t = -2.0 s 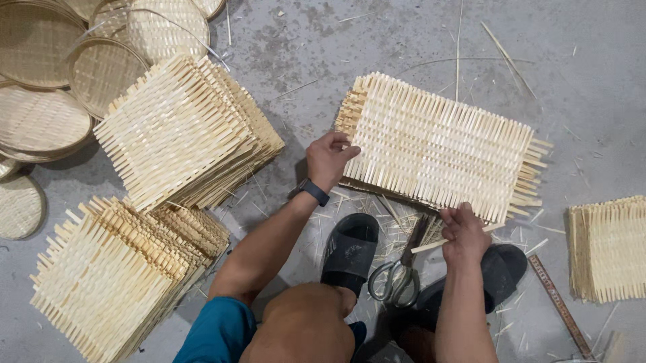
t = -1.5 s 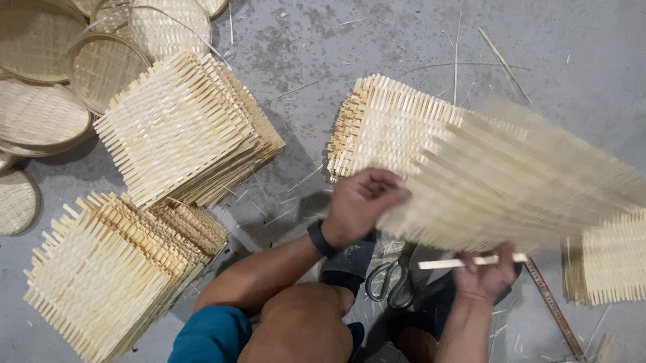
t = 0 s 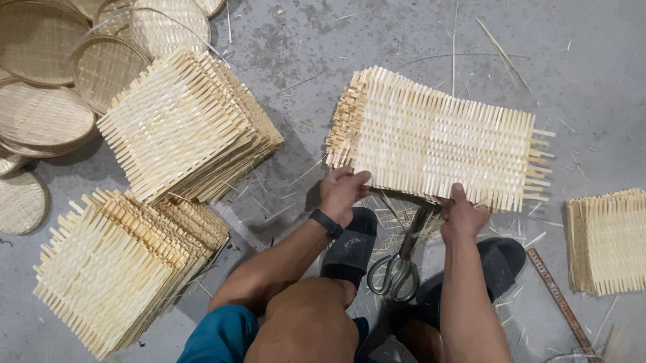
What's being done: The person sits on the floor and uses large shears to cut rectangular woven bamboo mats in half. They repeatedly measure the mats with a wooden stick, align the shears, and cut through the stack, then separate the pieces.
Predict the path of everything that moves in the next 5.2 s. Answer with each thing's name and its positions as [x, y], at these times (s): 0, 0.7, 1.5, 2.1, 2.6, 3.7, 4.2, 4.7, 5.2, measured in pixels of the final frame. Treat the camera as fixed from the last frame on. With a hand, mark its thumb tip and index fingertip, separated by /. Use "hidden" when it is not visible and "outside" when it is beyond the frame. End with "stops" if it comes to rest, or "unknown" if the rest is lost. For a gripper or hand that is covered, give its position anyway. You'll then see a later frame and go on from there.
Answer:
bamboo measuring stick: hidden [459, 235] [426, 223] [435, 246] [451, 229] [425, 216] [425, 216] [446, 229] [364, 145]
woven bamboo mats: [442, 143] [477, 145] [436, 146] [467, 147] [461, 149] [430, 143] [432, 141] [429, 133] [431, 139]
left hand: [368, 173]/[352, 165] [360, 161]/[351, 158] [352, 155]/[337, 140] [405, 185]/[392, 160] [361, 162]/[345, 151] [355, 167]/[336, 158] [361, 160]/[337, 144] [361, 149]/[354, 134] [355, 150]/[352, 135]
right hand: [457, 184]/[463, 192] [478, 208]/[478, 212] [446, 194]/[447, 196] [469, 208]/[460, 215] [469, 199]/[469, 203] [447, 186]/[444, 190] [445, 187]/[444, 189] [452, 211]/[464, 209] [368, 146]/[370, 138]

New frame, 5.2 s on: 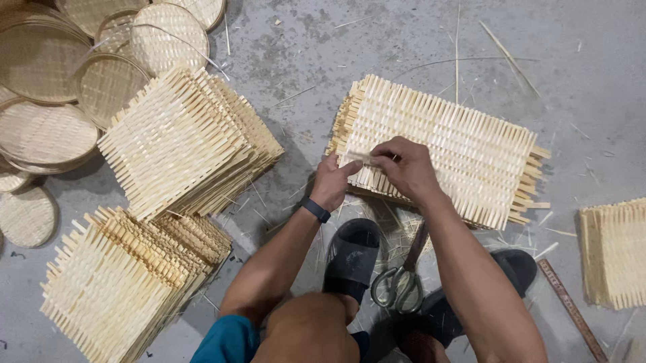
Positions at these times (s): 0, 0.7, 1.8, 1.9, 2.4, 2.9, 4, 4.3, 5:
large metal shears: [404, 273] [401, 265] [417, 258] [416, 242] [408, 229] [404, 230] [411, 209] [414, 204] [437, 198]
bamboo measuring stick: [369, 158] [386, 163] [405, 170] [406, 172] [402, 172] [403, 155] stops
woven bamboo mats: [439, 149] [425, 147] [421, 138] [422, 139] [420, 137] [418, 135] [410, 134] stops
left hand: [361, 163]/[357, 147] [360, 150]/[354, 143] [353, 146]/[353, 138] [354, 148]/[353, 140] [353, 147]/[352, 139] [388, 162]/[383, 155] [380, 163]/[377, 160] [383, 166]/[378, 158] [384, 169]/[380, 163]
right hand: [372, 160]/[374, 152] [387, 249]/[405, 255] [410, 259]/[391, 258] [410, 241]/[390, 247] [390, 227]/[386, 240] [384, 232]/[381, 242] [392, 209]/[386, 214] [395, 203]/[386, 211] [413, 200]/[405, 211]

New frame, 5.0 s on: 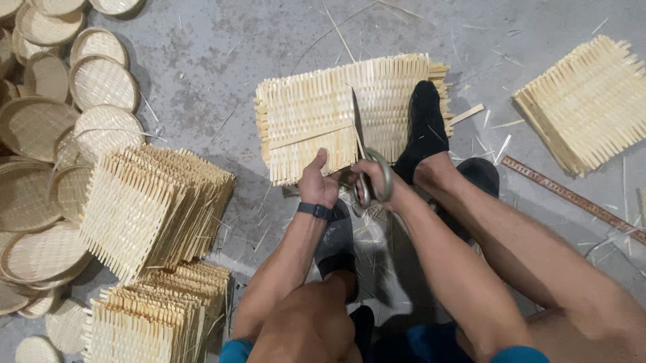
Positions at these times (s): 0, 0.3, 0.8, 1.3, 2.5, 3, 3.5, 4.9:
large metal shears: [364, 154] [359, 159] [362, 140] [361, 134] [393, 257] stops
bamboo measuring stick: [309, 136] [309, 136] [309, 136] [309, 136] [322, 196] outside outside hidden
woven bamboo mats: [350, 116] [351, 118] [351, 122] [387, 116] [387, 116] hidden hidden [378, 135]
square woven bamboo mat pieces: hidden hidden hidden [310, 126] [265, 206] [485, 272] [532, 225] [623, 113]
left hand: [322, 154]/[322, 151] [322, 154]/[324, 150] [321, 155]/[323, 149] [323, 152]/[321, 146] [245, 274]/[228, 230] outside/[455, 295] [470, 262]/[461, 215] [371, 162]/[329, 152]
right hand: [355, 167]/[355, 180] [352, 171]/[355, 179] [355, 149]/[346, 167] [352, 145]/[349, 144] [419, 280]/[457, 246] [627, 250]/outside outside [610, 150]/[620, 155]

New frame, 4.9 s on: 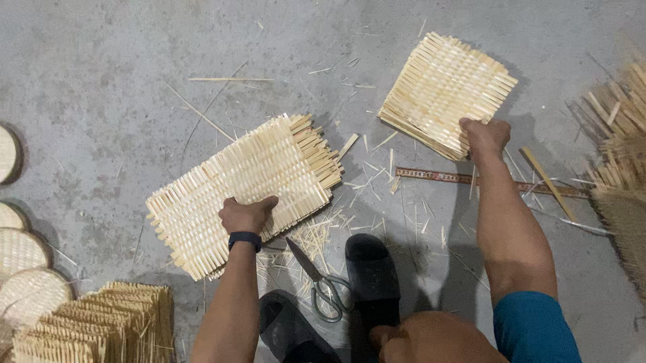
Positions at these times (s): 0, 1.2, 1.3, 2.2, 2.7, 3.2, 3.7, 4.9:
bamboo measuring stick: hidden [415, 203] [454, 182] hidden hidden [272, 250] [309, 249] [303, 258]
woven bamboo mats: [278, 171] [387, 124] [439, 94] [457, 72] [424, 108] stops
square woven bamboo mat pieces: [449, 93] [468, 73] hidden hidden hidden hidden hidden hidden
woven bamboo mats: [207, 212] [207, 212] [207, 212] [207, 212] [219, 208] [210, 206] [288, 144] [245, 185]
left hand: [274, 201]/[234, 206] [364, 174]/[355, 164] [355, 178]/[345, 166] [169, 301]/[153, 288] [210, 230]/[201, 228] [207, 231]/[185, 230] [206, 259]/[205, 244] [210, 235]/[193, 232]
right hand: [462, 120]/[472, 121] [412, 170]/[418, 170] [454, 146]/[457, 152] [484, 95]/[529, 94] [356, 219]/[368, 201] [285, 241]/[293, 247] [322, 193]/[310, 192] [282, 205]/[289, 206]

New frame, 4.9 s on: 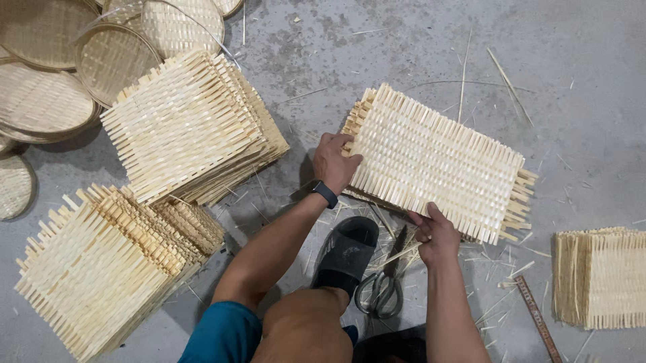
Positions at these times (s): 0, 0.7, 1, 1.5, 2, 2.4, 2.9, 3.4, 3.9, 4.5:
bamboo measuring stick: [402, 253] [449, 261] [402, 235] [397, 229] [413, 246] [442, 270] [406, 237] [407, 239] [410, 256] [418, 254]
woven bamboo mats: [436, 164] [518, 194] [461, 173] [443, 168] [459, 183] [508, 193] [446, 165] [447, 169] [444, 158] [467, 178]
left hand: [357, 157]/[351, 140] [410, 193]/[401, 173] [367, 164]/[358, 148] [365, 160]/[352, 139] [395, 186]/[393, 175] [406, 192]/[395, 171] [362, 153]/[356, 139] [366, 154]/[352, 137] [378, 155]/[372, 136] [388, 171]/[385, 160]
right hand: [431, 204]/[426, 206] [506, 241]/[497, 232] [454, 206]/[447, 206] [441, 199]/[440, 201] [447, 208]/[437, 206] [503, 248]/[492, 232] [450, 198]/[449, 198] [449, 202]/[452, 200] [469, 246]/[453, 246] [441, 244]/[443, 239]

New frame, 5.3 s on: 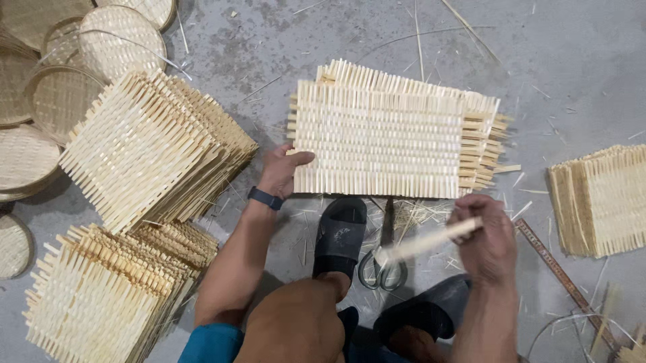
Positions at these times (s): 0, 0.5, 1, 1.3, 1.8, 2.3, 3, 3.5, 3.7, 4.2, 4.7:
large metal shears: [385, 254] [385, 254] [385, 254] [385, 254] [382, 251] [382, 277] [370, 229] [373, 225] [373, 229] [375, 211] [371, 207]
bamboo measuring stick: [429, 241] [334, 168] [328, 167] [339, 168] [354, 163] [341, 159] [344, 161] [340, 156] stops
woven bamboo mats: [384, 141] [390, 144] [385, 142] [384, 142] [387, 143] [379, 137] [380, 141] [397, 130] [392, 132] [384, 134] [385, 136]
left hand: [312, 154]/[310, 142] [310, 176]/[312, 162] [313, 167]/[313, 159] [313, 164]/[310, 156] [309, 153]/[310, 144] [299, 148]/[297, 138] [306, 152]/[306, 146] [329, 178]/[334, 167] [354, 157]/[359, 151] [352, 157]/[350, 151] [349, 158]/[348, 151]
right hand: [500, 205]/[466, 208] [376, 169]/[373, 166] [361, 167]/[360, 164] [385, 176]/[393, 181] [377, 278]/[395, 266] [374, 287]/[368, 285] [362, 225]/[352, 246] [357, 232]/[358, 244] [358, 234]/[358, 247] [362, 212]/[356, 224] [357, 209]/[353, 221]

